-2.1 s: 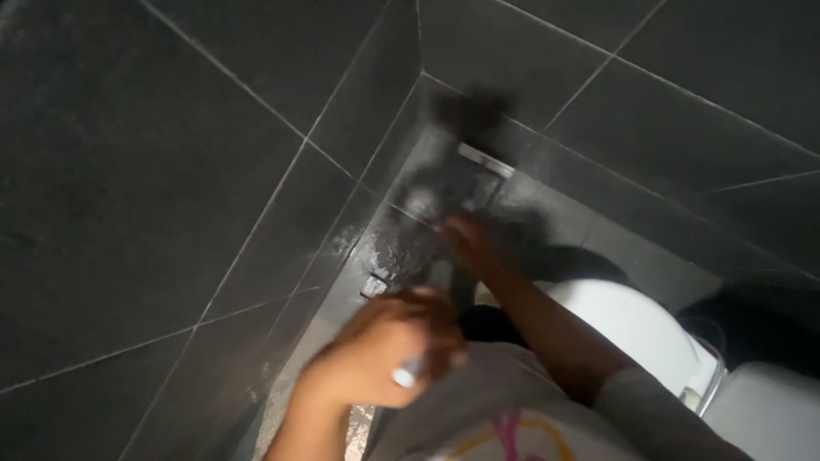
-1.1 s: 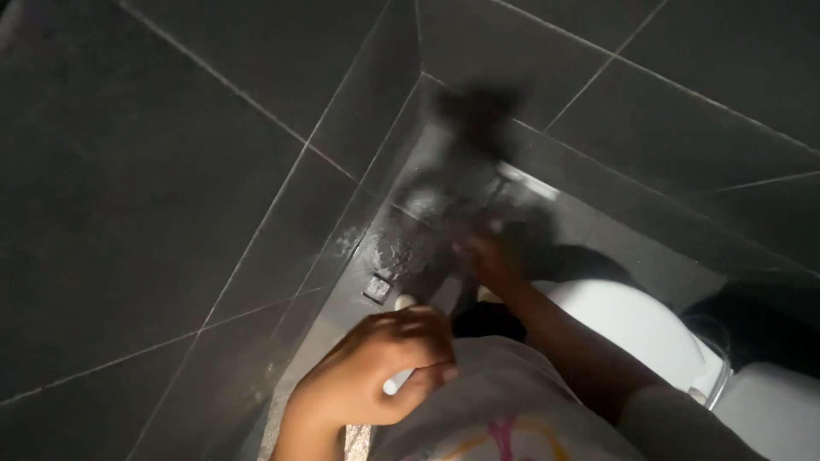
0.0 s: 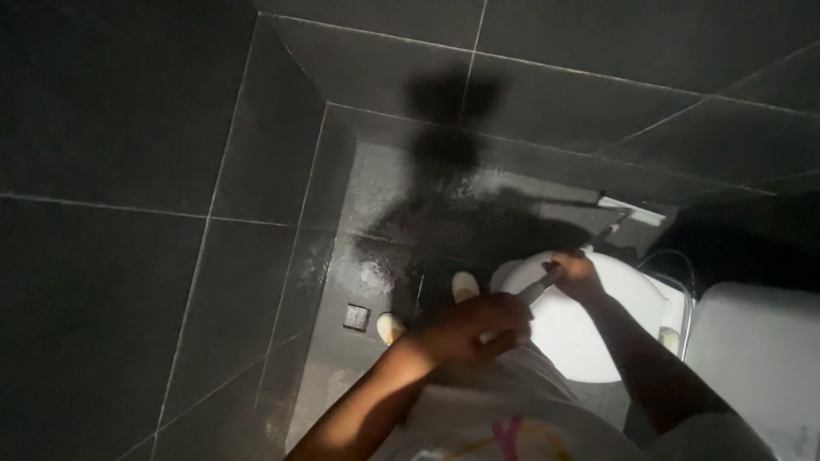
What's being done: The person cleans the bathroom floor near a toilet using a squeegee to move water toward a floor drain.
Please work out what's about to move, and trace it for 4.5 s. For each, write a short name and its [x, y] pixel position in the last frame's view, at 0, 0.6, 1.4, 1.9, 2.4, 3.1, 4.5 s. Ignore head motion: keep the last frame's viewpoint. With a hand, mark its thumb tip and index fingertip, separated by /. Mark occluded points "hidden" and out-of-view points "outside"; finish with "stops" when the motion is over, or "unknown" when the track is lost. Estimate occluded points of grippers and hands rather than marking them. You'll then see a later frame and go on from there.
long-handled floor squeegee with white head: [630, 211] [450, 139] [585, 179] [381, 144] [465, 164] [399, 185] [377, 206]
left hand: [524, 340]/[533, 332] [489, 314]/[488, 296] [499, 311]/[507, 302] [411, 343]/[411, 323] [400, 344]/[413, 329] [363, 428]/[370, 417] [333, 446]/[338, 427]
right hand: [544, 262]/[552, 264] [412, 237]/[409, 228] [518, 255]/[518, 249] [387, 244]/[385, 238] [452, 240]/[442, 234] [384, 272]/[388, 269] [371, 283]/[360, 284]

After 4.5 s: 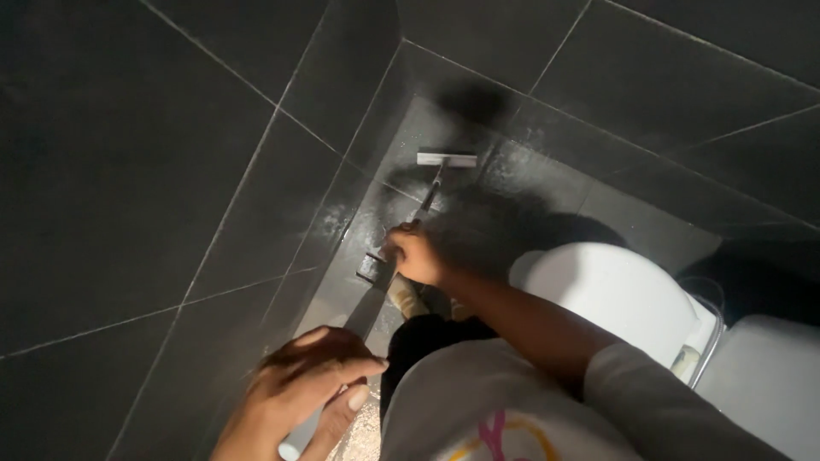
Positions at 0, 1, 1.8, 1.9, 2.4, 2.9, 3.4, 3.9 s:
long-handled floor squeegee with white head: [446, 160] [545, 65] [419, 135] [444, 109] [403, 163] [460, 137] [538, 101] [560, 119]
left hand: [370, 389]/[379, 370] [438, 241]/[452, 223] [326, 367]/[331, 355] [342, 332]/[341, 331] [297, 389]/[294, 385] [349, 357]/[340, 361] [417, 324]/[427, 311] [425, 310]/[444, 296]
right hand: [400, 253]/[390, 250] [466, 150]/[464, 160] [404, 226]/[411, 219] [425, 183]/[420, 191] [362, 261]/[363, 255] [420, 230]/[425, 219] [467, 204]/[476, 208] [478, 210]/[481, 214]

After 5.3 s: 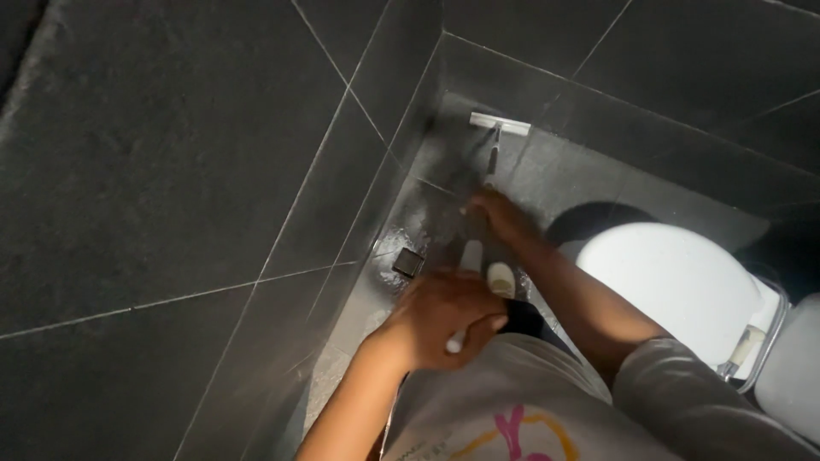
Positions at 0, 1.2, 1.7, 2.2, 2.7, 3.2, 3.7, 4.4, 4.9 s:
long-handled floor squeegee with white head: [498, 124] [411, 211] [411, 121] [432, 186] [487, 49] [538, 104] [553, 53] [542, 12] [534, 77]
left hand: [490, 323]/[495, 321] outside/[334, 442] [410, 332]/[382, 338] [365, 460]/[355, 448] [483, 274]/[455, 298] [538, 321]/[508, 340] [537, 264]/[511, 283] [510, 238]/[491, 255] [527, 260]/[502, 280]
right hand: [476, 202]/[469, 209] [420, 265]/[417, 269] [427, 180]/[423, 184] [425, 257]/[434, 260] [478, 142]/[476, 146] [505, 227]/[507, 209] [519, 179]/[516, 171] [527, 134]/[526, 144] [524, 190]/[516, 184]

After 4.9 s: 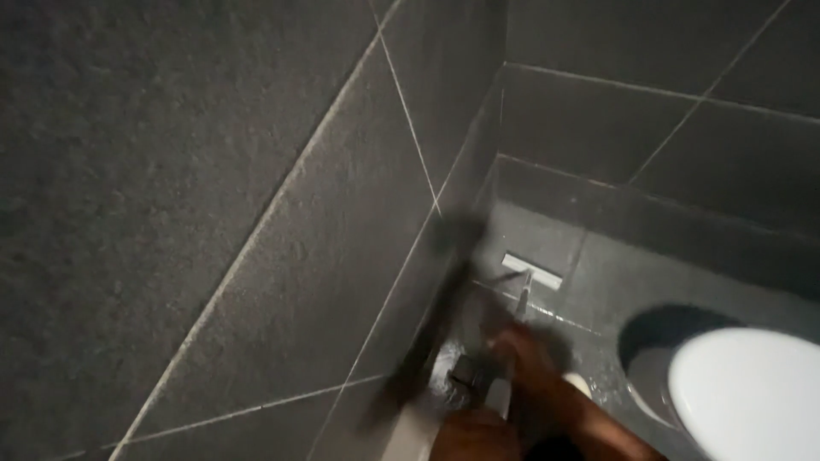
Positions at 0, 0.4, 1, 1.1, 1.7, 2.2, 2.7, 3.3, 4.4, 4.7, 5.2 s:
long-handled floor squeegee with white head: [530, 271] [523, 247] [515, 234] [509, 236] [508, 258] [595, 309] [623, 293] [652, 285] [634, 368] [615, 316] [610, 335]
left hand: [518, 422]/[494, 438] [532, 409]/[516, 425] [534, 413]/[516, 434] [531, 405]/[519, 424] [572, 408]/[552, 420] outside [708, 426]/[685, 427] [728, 434]/[709, 438] outside outside outside
right hand: [506, 352]/[500, 344] [498, 334]/[496, 332] [489, 299]/[478, 314] [487, 338]/[479, 322] [478, 331]/[473, 324] [513, 381]/[523, 385] [541, 344]/[544, 350] [564, 354]/[571, 358] [532, 441]/[543, 443] [517, 369]/[525, 377] [507, 393]/[521, 405]

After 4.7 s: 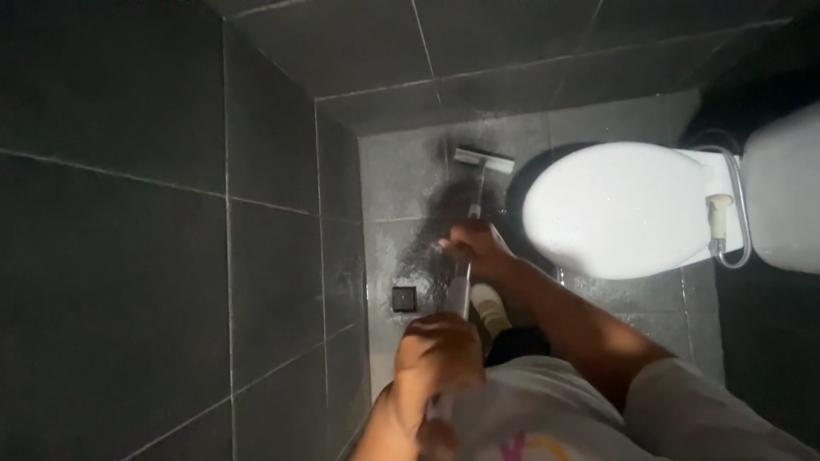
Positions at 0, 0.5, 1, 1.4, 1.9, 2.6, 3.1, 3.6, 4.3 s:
long-handled floor squeegee with white head: [484, 160] [458, 196] [428, 134] [431, 191] [409, 142] [393, 190] [344, 241] [326, 201] [327, 189]
left hand: [502, 388]/[487, 383] [392, 450]/[382, 425] [410, 379]/[399, 359] [367, 447]/[352, 432] [402, 372]/[383, 382] [333, 412]/[325, 413] outside outside outside/[299, 440]
right hand: [445, 245]/[457, 249] [422, 279]/[439, 285] [412, 220]/[431, 225] [416, 270]/[433, 273] [412, 227]/[414, 233] [389, 265]/[407, 266] [375, 294]/[383, 299] [364, 272]/[372, 280] [361, 256]/[367, 264]

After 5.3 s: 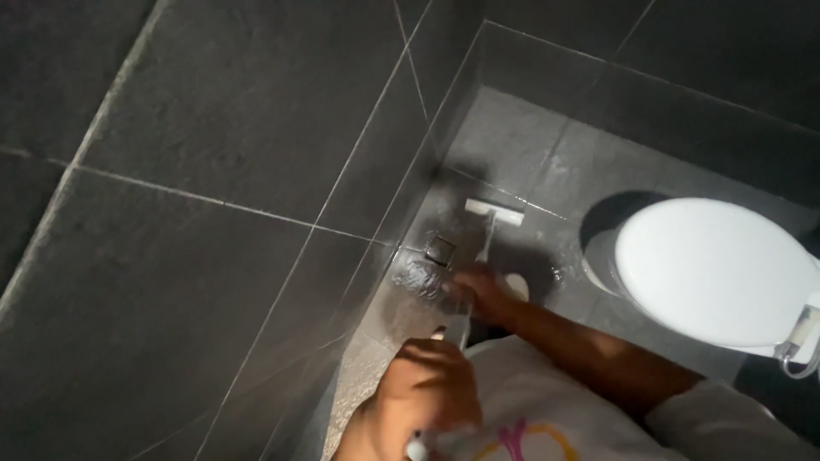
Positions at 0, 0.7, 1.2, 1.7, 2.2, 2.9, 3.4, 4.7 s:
long-handled floor squeegee with white head: [493, 213] [521, 178] [571, 110] [627, 199] [670, 157] [663, 180] [632, 217] hidden
left hand: [456, 401]/[452, 388] [518, 376]/[489, 354] [565, 259]/[536, 265] [606, 414]/[563, 386] [713, 231]/[677, 232] outside/[739, 307] outside/[743, 420] outside/[755, 318]
right hand: [447, 288]/[462, 295] [464, 242]/[479, 253] [506, 188]/[513, 185] [517, 256]/[534, 266] [558, 178]/[563, 185] [582, 220]/[592, 225] [599, 234]/[608, 231] [587, 225]/[599, 208]

